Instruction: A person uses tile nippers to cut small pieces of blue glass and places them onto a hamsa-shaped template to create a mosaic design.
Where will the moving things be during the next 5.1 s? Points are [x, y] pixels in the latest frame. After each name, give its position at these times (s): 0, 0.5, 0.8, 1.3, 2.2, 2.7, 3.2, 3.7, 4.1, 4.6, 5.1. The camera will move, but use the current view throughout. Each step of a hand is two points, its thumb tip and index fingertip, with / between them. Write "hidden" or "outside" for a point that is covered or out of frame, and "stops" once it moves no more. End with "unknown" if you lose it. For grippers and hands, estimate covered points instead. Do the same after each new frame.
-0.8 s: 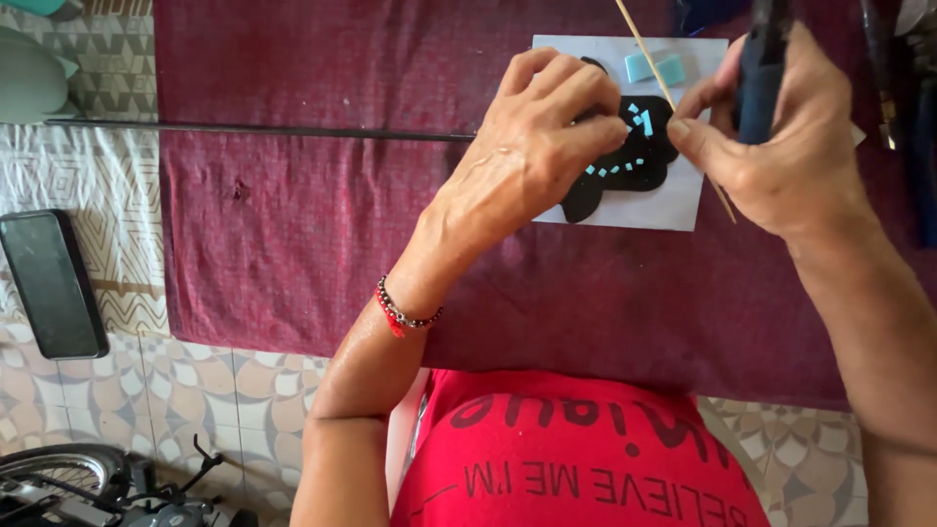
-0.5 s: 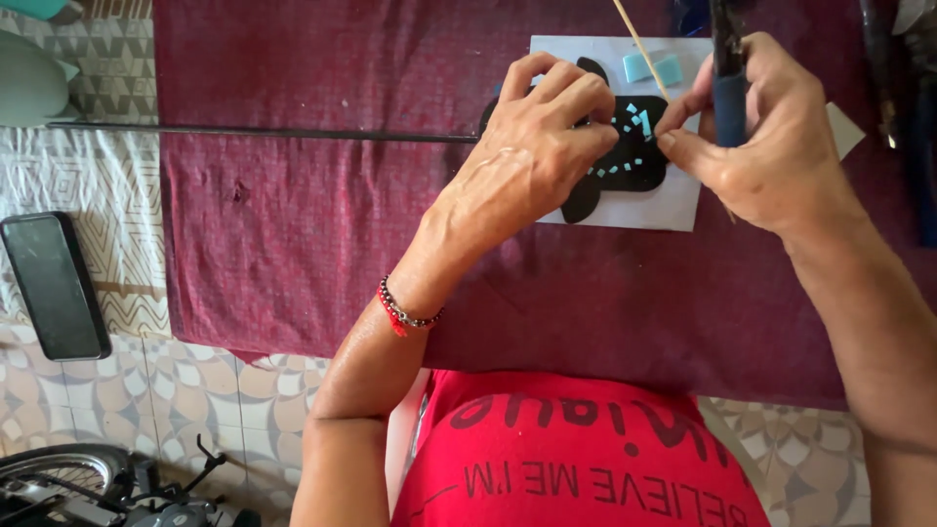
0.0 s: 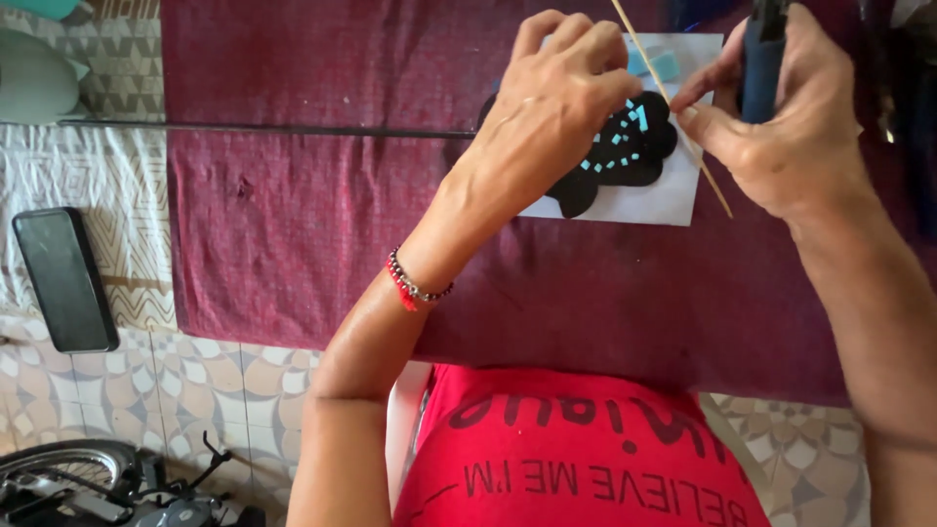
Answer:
blue-handled tile nippers: [763, 48] [761, 48] [735, 68] [673, 144] [658, 160] [652, 160] [659, 156] stops
small dark blue glass piece: hidden hidden [558, 112] [527, 112] [533, 118] [538, 120] [534, 115] [540, 121] stops
left hand: [629, 92]/[622, 104] [633, 69]/[627, 88] [620, 92]/[624, 91] [587, 81]/[595, 70] [597, 84]/[598, 75] [596, 88]/[599, 78] [599, 89]/[597, 84] stops
right hand: [667, 104]/[720, 71] [674, 116]/[719, 79] [664, 156]/[690, 133] [666, 242]/[645, 221] [650, 264]/[619, 236] [642, 250]/[629, 237] [655, 254]/[637, 235] [651, 263]/[623, 237] [656, 262]/[646, 246] [648, 255]/[645, 245] [659, 264]/[619, 237]

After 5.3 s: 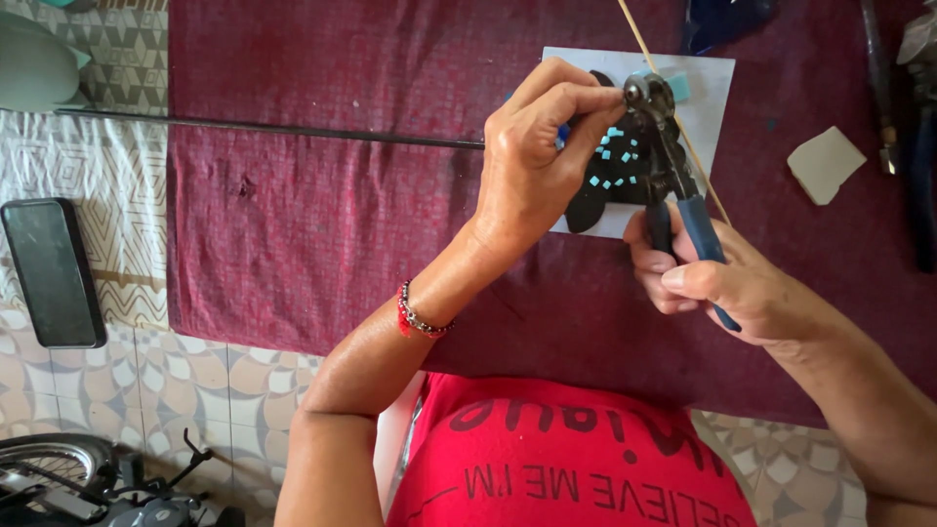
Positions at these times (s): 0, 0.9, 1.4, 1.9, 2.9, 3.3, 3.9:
blue-handled tile nippers: [676, 176] [676, 172] [674, 175] [693, 165] [720, 117] [720, 104] [720, 104]
thin wooden skewer: [675, 117] [675, 117] [675, 117] [675, 117] [675, 117] [675, 117] [671, 138]
left hand: [620, 102]/[618, 100] [617, 99]/[622, 98] [617, 101]/[622, 100] [622, 100]/[625, 92] [592, 111]/[621, 122] [607, 127]/[601, 146] [612, 128]/[603, 141]
right hand: [666, 277]/[639, 255] [671, 280]/[612, 234] [653, 263]/[634, 251] [682, 255]/[639, 231] [710, 187]/[773, 79] [698, 181]/[766, 73] [681, 139]/[714, 103]

